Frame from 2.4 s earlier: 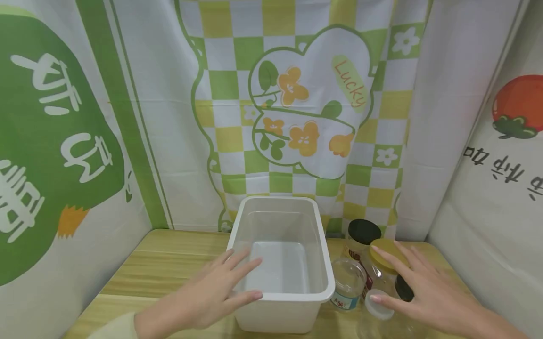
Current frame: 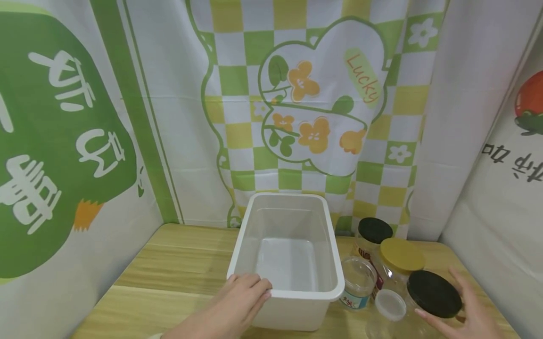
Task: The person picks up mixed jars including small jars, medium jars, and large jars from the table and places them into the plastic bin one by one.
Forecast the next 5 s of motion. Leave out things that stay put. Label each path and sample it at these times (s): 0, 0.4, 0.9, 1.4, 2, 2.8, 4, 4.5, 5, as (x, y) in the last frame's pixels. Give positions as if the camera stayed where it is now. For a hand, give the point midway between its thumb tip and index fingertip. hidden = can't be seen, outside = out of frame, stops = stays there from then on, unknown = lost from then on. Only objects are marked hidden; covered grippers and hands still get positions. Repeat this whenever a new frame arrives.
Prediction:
tall clear jar with black lid: (423, 315) (423, 315) (422, 315) (424, 314) (425, 312) (428, 305) (416, 288) (403, 279) (395, 270)
right hand: (425, 282) (424, 286) (411, 289) (419, 286) (421, 282) (420, 269) (392, 245) (374, 239) (361, 231)

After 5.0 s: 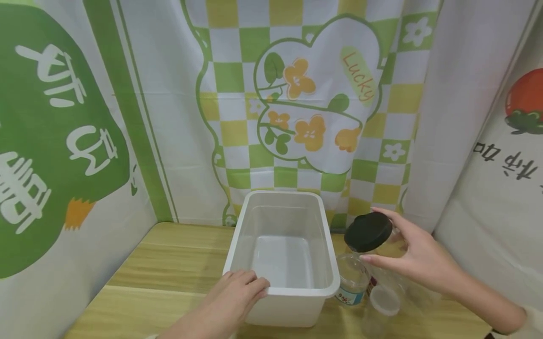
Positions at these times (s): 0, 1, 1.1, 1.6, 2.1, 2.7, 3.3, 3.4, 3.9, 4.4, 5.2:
tall clear jar with black lid: (392, 266) (369, 251) (366, 249) (354, 239) (339, 233) (323, 228) (306, 227) (304, 227) (297, 232) (292, 240) (283, 245)
right hand: (357, 229) (329, 218) (327, 215) (315, 205) (302, 200) (286, 195) (269, 197) (267, 199) (259, 206) (254, 216) (263, 211)

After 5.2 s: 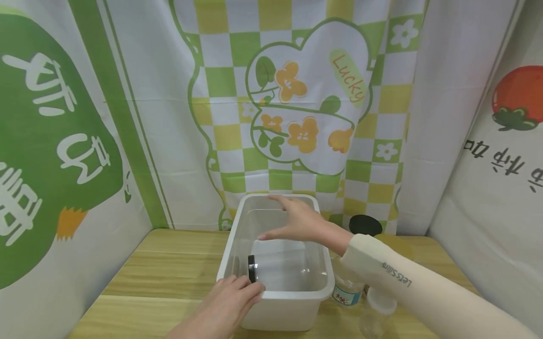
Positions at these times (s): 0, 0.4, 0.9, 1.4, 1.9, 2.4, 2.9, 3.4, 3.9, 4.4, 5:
right hand: (257, 214) (272, 211) (282, 213) (299, 223) (312, 235) (317, 245) (330, 260) (347, 270) (362, 279) (365, 286) (365, 294)

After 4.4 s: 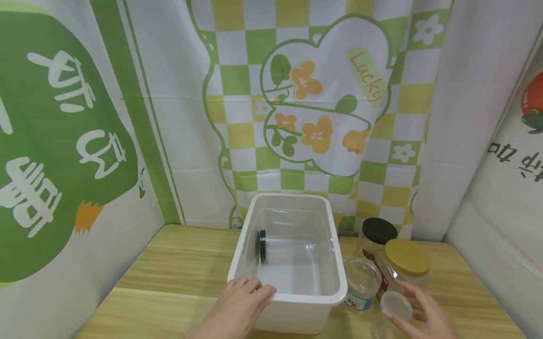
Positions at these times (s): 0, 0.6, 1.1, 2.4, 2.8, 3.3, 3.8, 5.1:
slim clear jar with translucent white lid: (389, 320) (389, 320) (389, 320) (396, 316) (398, 312) (397, 307) (397, 302) (379, 270)
right hand: (379, 292) (378, 299) (378, 302) (381, 289) (378, 287) (374, 282) (370, 272) (347, 245)

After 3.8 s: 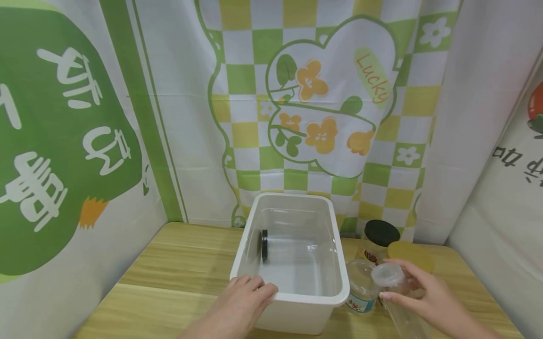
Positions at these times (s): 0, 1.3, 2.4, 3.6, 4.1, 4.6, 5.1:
slim clear jar with translucent white lid: (401, 303) (384, 271) (368, 254) (348, 242) (337, 240) (322, 240) (313, 245)
right hand: (373, 274) (350, 246) (332, 228) (312, 219) (301, 219) (288, 222) (280, 225)

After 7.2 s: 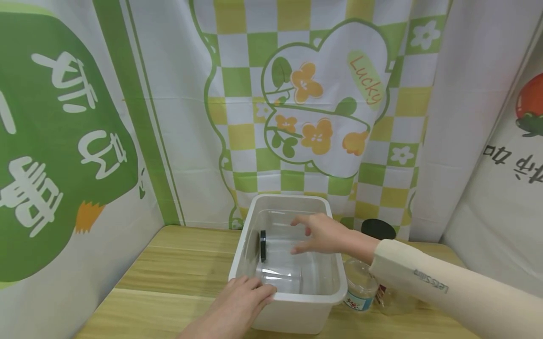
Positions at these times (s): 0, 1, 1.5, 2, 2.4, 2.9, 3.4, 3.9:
right hand: (283, 237) (294, 234) (313, 230) (337, 236) (351, 240) (360, 246) (377, 249) (386, 255)

